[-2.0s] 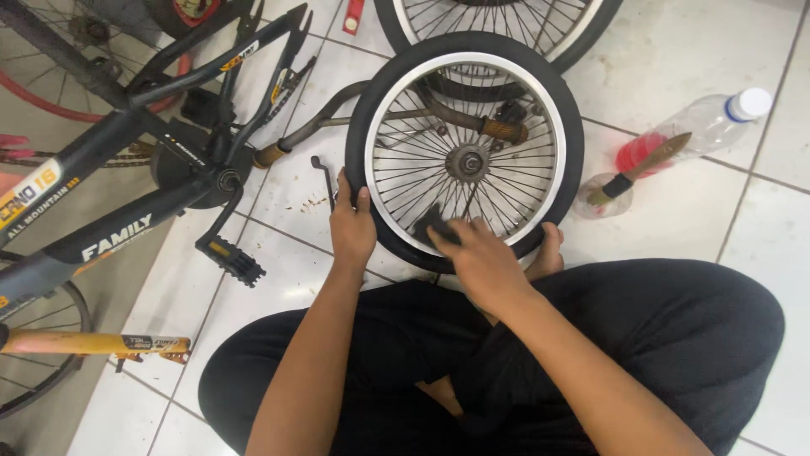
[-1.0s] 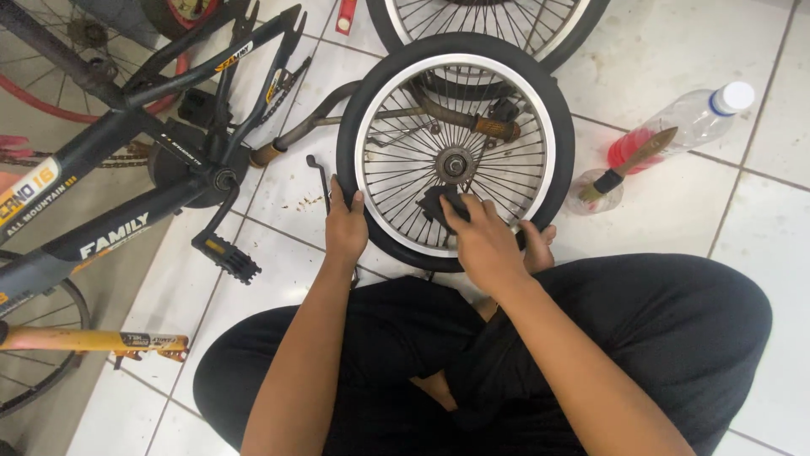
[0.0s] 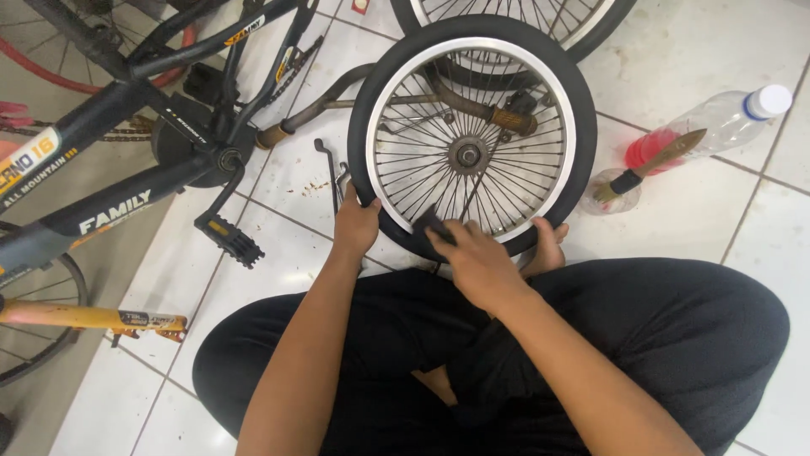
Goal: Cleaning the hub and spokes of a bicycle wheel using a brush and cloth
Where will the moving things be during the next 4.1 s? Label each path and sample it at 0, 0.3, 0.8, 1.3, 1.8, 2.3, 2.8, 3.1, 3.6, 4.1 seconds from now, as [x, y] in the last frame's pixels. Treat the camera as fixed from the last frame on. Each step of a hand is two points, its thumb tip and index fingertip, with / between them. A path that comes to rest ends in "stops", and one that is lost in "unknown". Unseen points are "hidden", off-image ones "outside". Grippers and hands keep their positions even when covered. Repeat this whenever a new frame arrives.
small dark scrubbing cloth: [433, 229] [435, 246] [432, 238] [436, 216] [429, 229] [452, 208] [436, 223] [421, 231] [436, 230] [449, 198]
left hand: [375, 195]/[348, 182] [369, 196]/[342, 179] [360, 180]/[339, 174] [383, 183]/[350, 179] [382, 187]/[354, 184] [379, 186]/[349, 183] [376, 187]/[349, 183] [375, 182]/[347, 175] [374, 182]/[344, 170] [379, 189]/[361, 198]
right hand: [455, 259]/[433, 246] [458, 276]/[436, 258] [458, 258]/[433, 248] [458, 243]/[432, 223] [450, 256]/[430, 244] [479, 237]/[450, 214] [462, 248]/[434, 229] [441, 257]/[412, 248] [461, 260]/[431, 242] [470, 233]/[444, 200]

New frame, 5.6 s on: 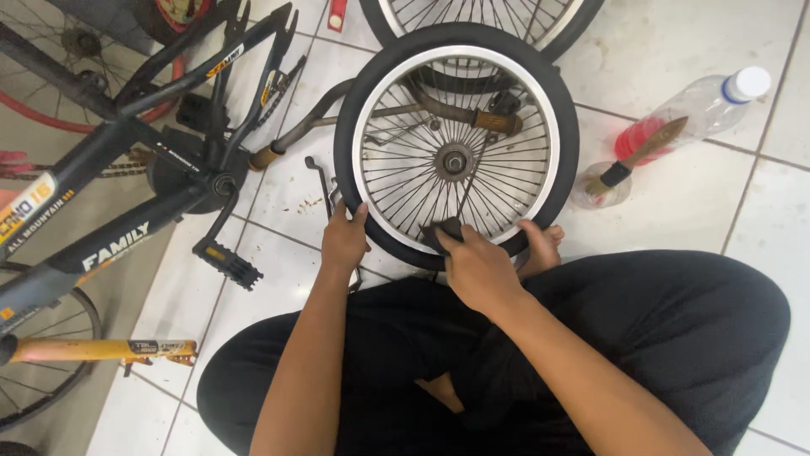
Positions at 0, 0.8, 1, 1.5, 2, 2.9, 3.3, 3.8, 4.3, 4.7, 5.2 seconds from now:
small dark scrubbing cloth: [442, 234] [422, 244] [449, 212] [445, 203] [447, 205] [410, 231] [418, 229] [444, 196] [434, 218] [445, 197] [446, 198]
left hand: [364, 201]/[343, 203] [360, 197]/[343, 197] [361, 197]/[341, 198] [365, 205]/[343, 196] [378, 215]/[343, 192] [377, 199]/[349, 190] [373, 201]/[344, 195] [383, 211]/[343, 196] [371, 198]/[344, 190] [374, 208]/[347, 201] [364, 191]/[333, 182]
right hand: [454, 257]/[436, 230] [444, 270]/[422, 257] [473, 242]/[445, 212] [467, 241]/[441, 203] [468, 235]/[444, 203] [428, 261]/[404, 251] [433, 261]/[412, 244] [461, 229]/[436, 201] [449, 259]/[427, 227] [466, 231]/[439, 197] [467, 235]/[439, 204]

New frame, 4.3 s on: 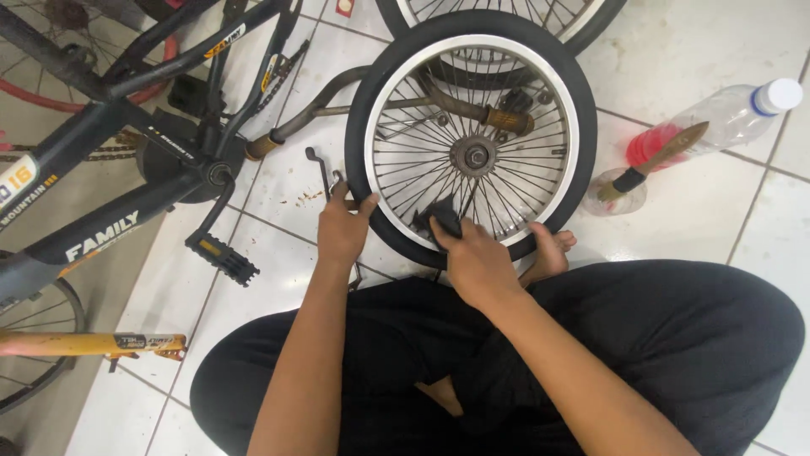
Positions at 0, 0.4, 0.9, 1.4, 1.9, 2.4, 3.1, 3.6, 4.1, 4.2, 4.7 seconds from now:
small dark scrubbing cloth: [439, 218] [452, 197] [454, 198] [448, 206] [452, 201] [449, 212] [447, 218] [451, 218] [453, 207] [465, 199] [454, 207]
left hand: [375, 195]/[346, 186] [377, 206]/[348, 197] [368, 188]/[335, 177] [373, 195]/[332, 180] [378, 209]/[339, 186] [374, 209]/[337, 185] [368, 215]/[335, 185] [356, 197]/[336, 189] [361, 185]/[342, 192] [355, 175]/[338, 186] [379, 203]/[345, 200]
right hand: [453, 261]/[432, 227] [473, 234]/[446, 197] [474, 238]/[446, 204] [463, 247]/[440, 211] [465, 243]/[443, 193] [467, 251]/[447, 205] [463, 251]/[441, 229] [468, 248]/[440, 225] [468, 245]/[438, 208] [477, 235]/[452, 201] [469, 237]/[444, 213]

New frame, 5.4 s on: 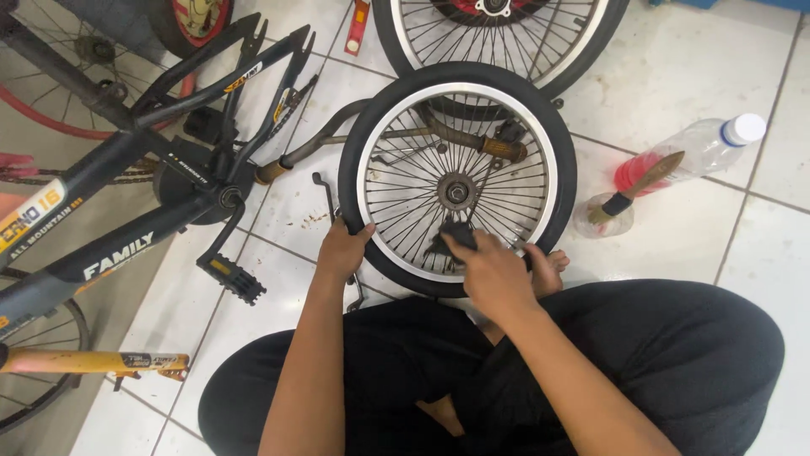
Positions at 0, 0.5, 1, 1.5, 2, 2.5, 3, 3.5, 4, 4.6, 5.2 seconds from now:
small dark scrubbing cloth: [452, 238] [454, 225] [459, 225] [463, 225] [470, 225] [479, 220] [488, 221] [488, 223] [492, 228] [488, 243] [490, 233]
left hand: [374, 219]/[344, 218] [373, 219]/[343, 218] [374, 220]/[345, 218] [373, 220]/[346, 218] [371, 220]/[343, 219] [371, 217]/[341, 216] [372, 219]/[340, 218] [373, 218]/[341, 220] [372, 218]/[342, 217] [358, 202]/[329, 197] [357, 198]/[333, 193]
right hand: [469, 267]/[444, 241] [470, 248]/[446, 230] [476, 258]/[452, 229] [472, 264]/[455, 226] [477, 259]/[466, 222] [474, 256]/[476, 213] [481, 263]/[481, 221] [483, 262]/[484, 212] [485, 265]/[489, 219] [485, 283]/[485, 247] [489, 266]/[488, 224]

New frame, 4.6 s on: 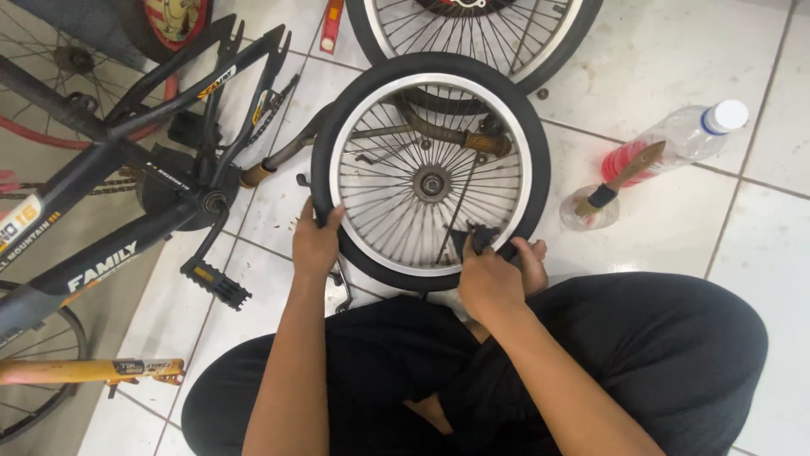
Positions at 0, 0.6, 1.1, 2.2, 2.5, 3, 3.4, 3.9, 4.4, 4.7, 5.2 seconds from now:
small dark scrubbing cloth: [473, 239] [474, 231] [445, 222] [465, 205] [427, 208] [451, 199] [455, 201] [453, 191] [454, 184] [450, 199] [453, 191]
right hand: [471, 280]/[472, 243] [473, 263]/[471, 221] [444, 260]/[433, 208] [452, 243]/[450, 192] [431, 247]/[406, 207] [455, 224]/[437, 212] [468, 209]/[472, 185] [472, 214]/[462, 179] [467, 211]/[457, 177] [470, 231]/[456, 186] [478, 209]/[452, 169]

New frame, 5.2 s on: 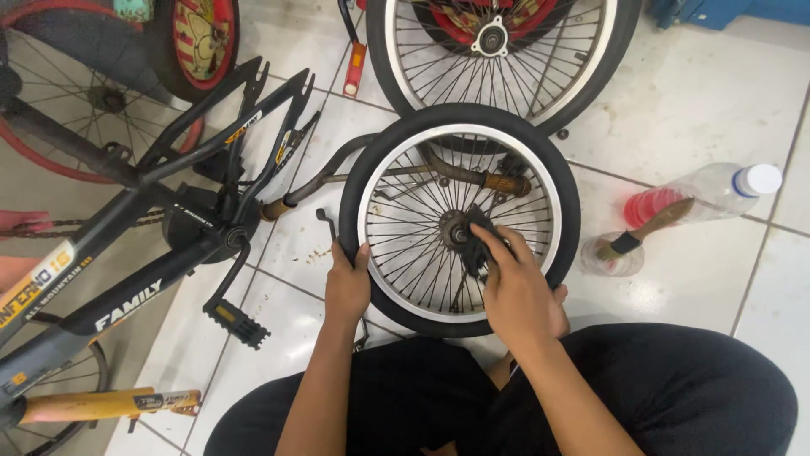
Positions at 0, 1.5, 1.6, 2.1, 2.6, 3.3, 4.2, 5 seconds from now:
small dark scrubbing cloth: [476, 241] [474, 228] [475, 241] [457, 226] [464, 219] [463, 221] [471, 223] [447, 232]
right hand: [500, 259]/[474, 219] [490, 260]/[474, 220] [490, 278]/[486, 238] [488, 253]/[456, 221] [492, 251]/[460, 217] [494, 251]/[456, 217] [498, 250]/[469, 219] [457, 261]/[447, 246]

